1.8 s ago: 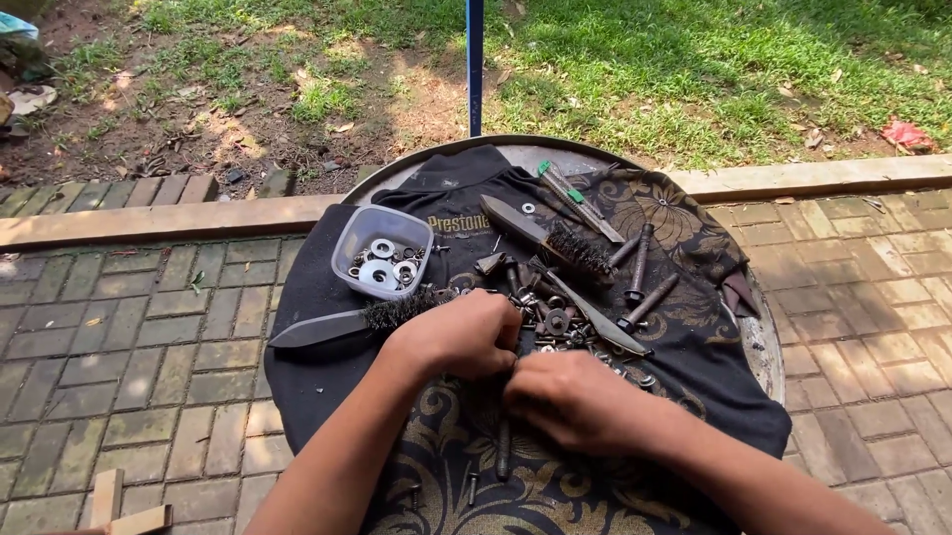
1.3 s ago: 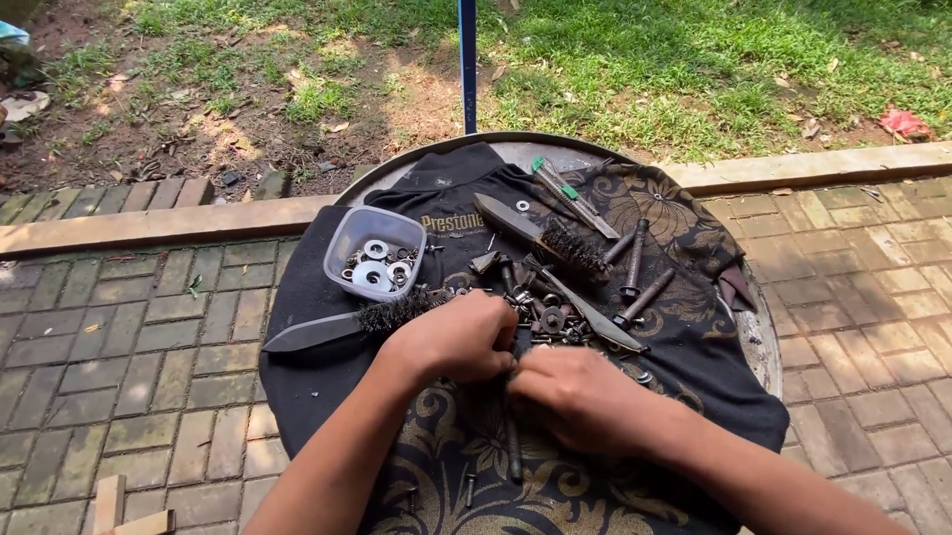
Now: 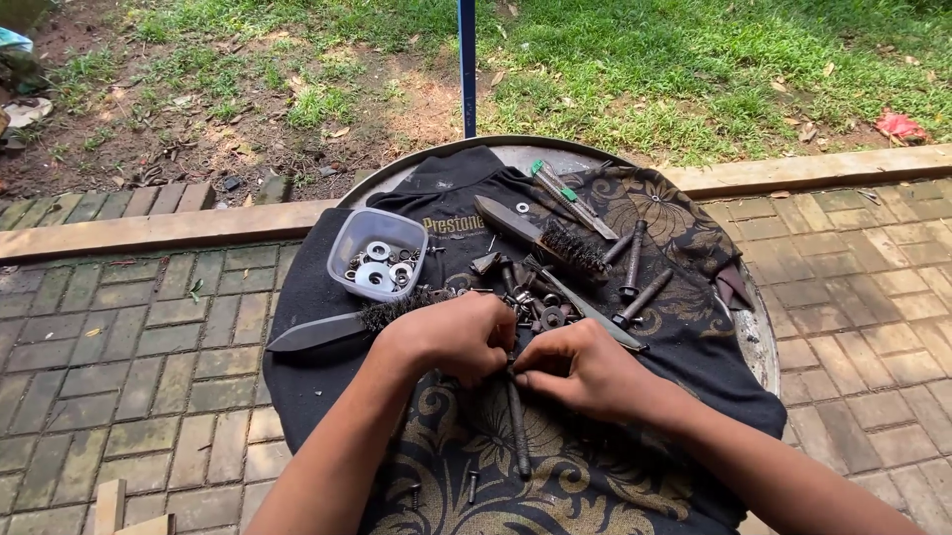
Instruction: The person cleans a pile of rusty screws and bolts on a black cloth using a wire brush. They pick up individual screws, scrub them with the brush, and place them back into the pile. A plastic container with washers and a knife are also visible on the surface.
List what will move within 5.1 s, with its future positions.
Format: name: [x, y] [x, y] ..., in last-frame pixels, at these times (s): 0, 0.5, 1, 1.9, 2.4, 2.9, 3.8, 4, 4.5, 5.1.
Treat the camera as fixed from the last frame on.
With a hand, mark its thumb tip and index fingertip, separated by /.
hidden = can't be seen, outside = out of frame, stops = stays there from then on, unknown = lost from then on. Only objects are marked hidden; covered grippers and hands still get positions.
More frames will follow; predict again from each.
right hand: [525, 376]/[517, 376] [520, 413]/[513, 411] [527, 411]/[512, 411] [527, 405]/[508, 402] [521, 429]/[512, 425] [525, 428]/[510, 424] [527, 383]/[515, 385] [525, 410]/[510, 411] [522, 382]/[510, 383] [524, 394]/[509, 403]

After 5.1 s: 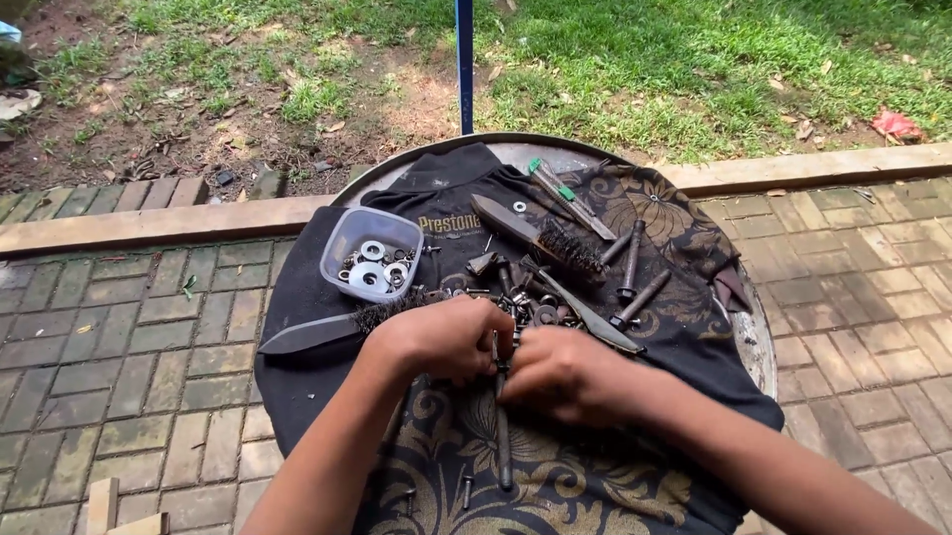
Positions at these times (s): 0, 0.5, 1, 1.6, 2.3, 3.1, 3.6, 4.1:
left hand: [492, 359]/[504, 355] [480, 364]/[492, 367] [476, 358]/[501, 366] [488, 365]/[501, 363] [511, 354]/[507, 353] [502, 357]/[501, 362] [506, 360]/[503, 362] [497, 355]/[498, 360]
right hand: [520, 398]/[505, 408] [510, 392]/[500, 394] [499, 427]/[496, 428] [519, 378]/[525, 390] [517, 390]/[509, 392] [511, 421]/[506, 422] [524, 386]/[524, 383] [525, 382]/[517, 376]

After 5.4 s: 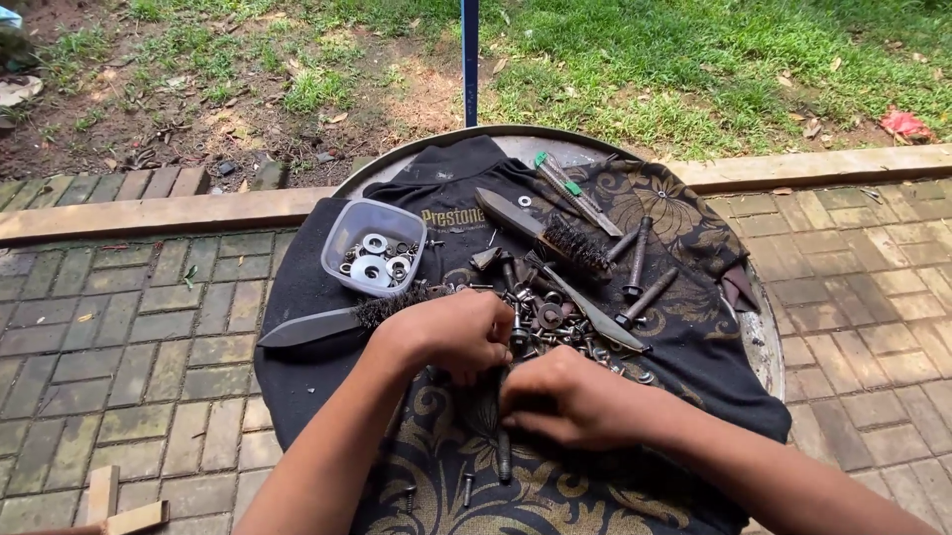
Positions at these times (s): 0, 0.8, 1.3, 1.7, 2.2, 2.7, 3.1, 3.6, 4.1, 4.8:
left hand: [503, 357]/[500, 359] [507, 356]/[499, 359] [496, 350]/[496, 358] [515, 359]/[500, 356] [528, 360]/[503, 351] [518, 354]/[501, 355] [521, 354]/[509, 357] [529, 362]/[504, 353] [512, 350]/[503, 352] [516, 353]/[503, 355]
right hand: [509, 417]/[505, 419] [497, 431]/[503, 424] [508, 409]/[508, 404] [506, 421]/[510, 416] [510, 423]/[514, 416] [516, 405]/[518, 398] [513, 414]/[519, 408] [511, 423]/[513, 416] [517, 404]/[519, 394] [512, 416]/[516, 406]

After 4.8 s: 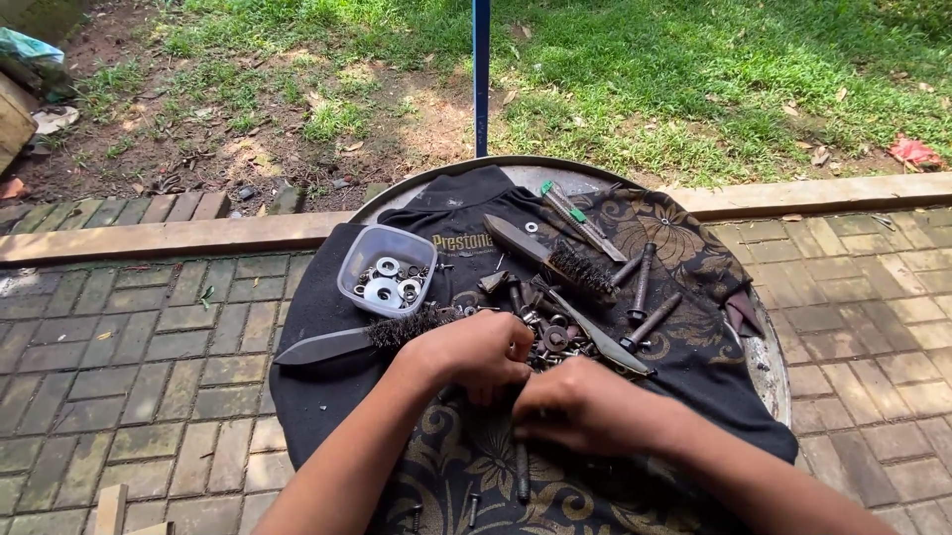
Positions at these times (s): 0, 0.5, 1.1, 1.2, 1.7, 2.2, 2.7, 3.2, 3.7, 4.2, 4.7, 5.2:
left hand: [522, 374]/[509, 376] [535, 378]/[514, 375] [538, 380]/[510, 372] [523, 377]/[507, 374] [519, 383]/[507, 379] [526, 379]/[511, 376] [512, 380]/[512, 378] [517, 389]/[506, 386] [512, 390]/[501, 387] [503, 374]/[503, 387] [509, 377]/[504, 385] [522, 373]/[511, 380]
right hand: [517, 437]/[521, 427] [516, 445]/[523, 438] [523, 434]/[527, 428] [529, 414]/[531, 409] [520, 443]/[527, 436] [526, 431]/[530, 426] [525, 413]/[529, 411] [522, 423]/[524, 417] [522, 425]/[524, 424] [510, 442]/[516, 433] [519, 443]/[521, 434] [523, 430]/[529, 424]

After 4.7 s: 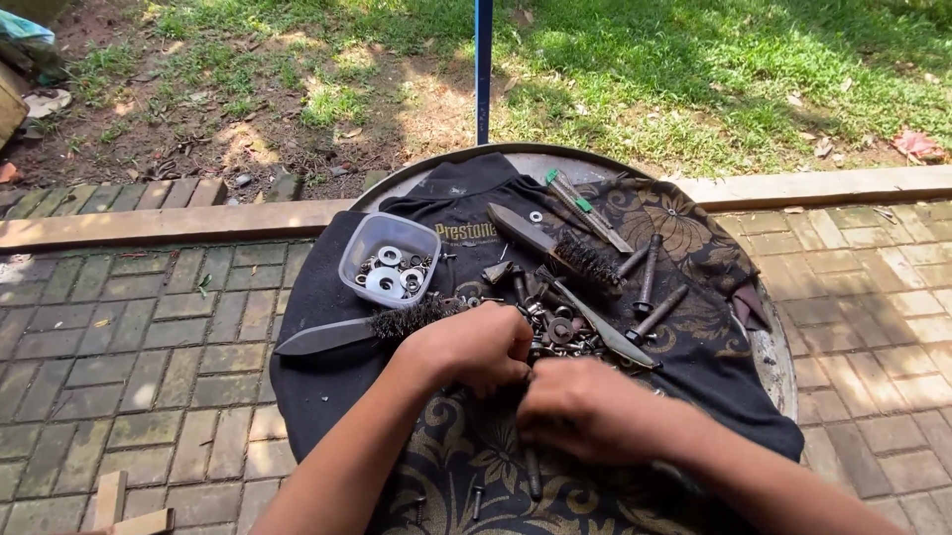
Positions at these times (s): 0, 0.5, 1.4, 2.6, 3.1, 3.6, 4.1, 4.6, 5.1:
left hand: [513, 368]/[508, 376] [526, 365]/[515, 371] [534, 376]/[518, 371] [521, 381]/[511, 375] [516, 377]/[512, 373] stops
right hand: [523, 435]/[525, 426] [528, 422]/[534, 416] [529, 436]/[535, 431] [521, 448]/[527, 446] [525, 441]/[520, 434] [531, 413]/[524, 404] [531, 411]/[529, 404] [536, 401]/[535, 401] [529, 423]/[529, 417]

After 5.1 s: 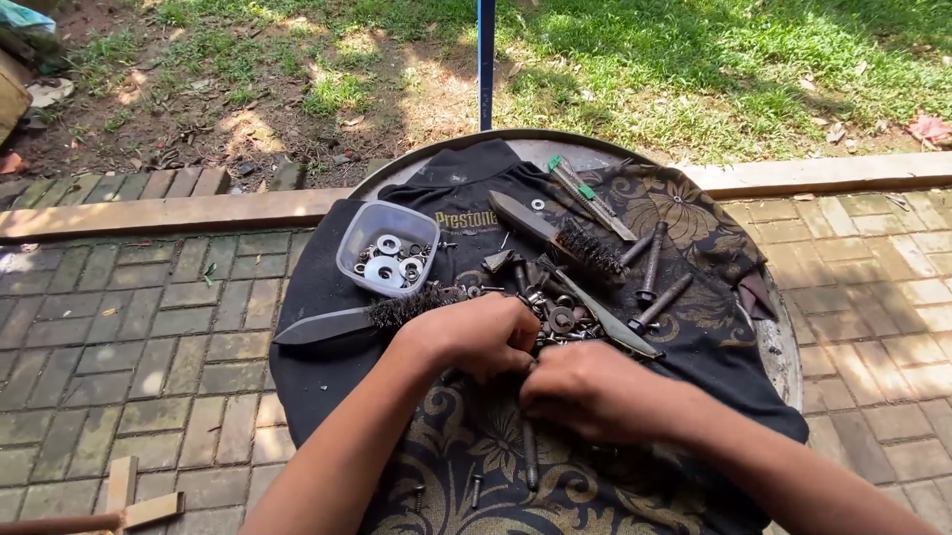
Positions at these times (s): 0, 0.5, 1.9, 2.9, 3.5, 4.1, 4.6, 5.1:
long rusty bolt: [528, 432] [524, 438] [527, 429] [509, 423] stops
left hand: [519, 363]/[511, 364] [528, 366]/[510, 367] [521, 365]/[524, 365] [510, 357]/[509, 348] [507, 354]/[500, 352] stops
right hand: [531, 413]/[530, 407] [528, 424]/[525, 422] [533, 378]/[537, 374] [524, 376]/[527, 370] [527, 376]/[514, 374] [520, 377]/[518, 377] stops

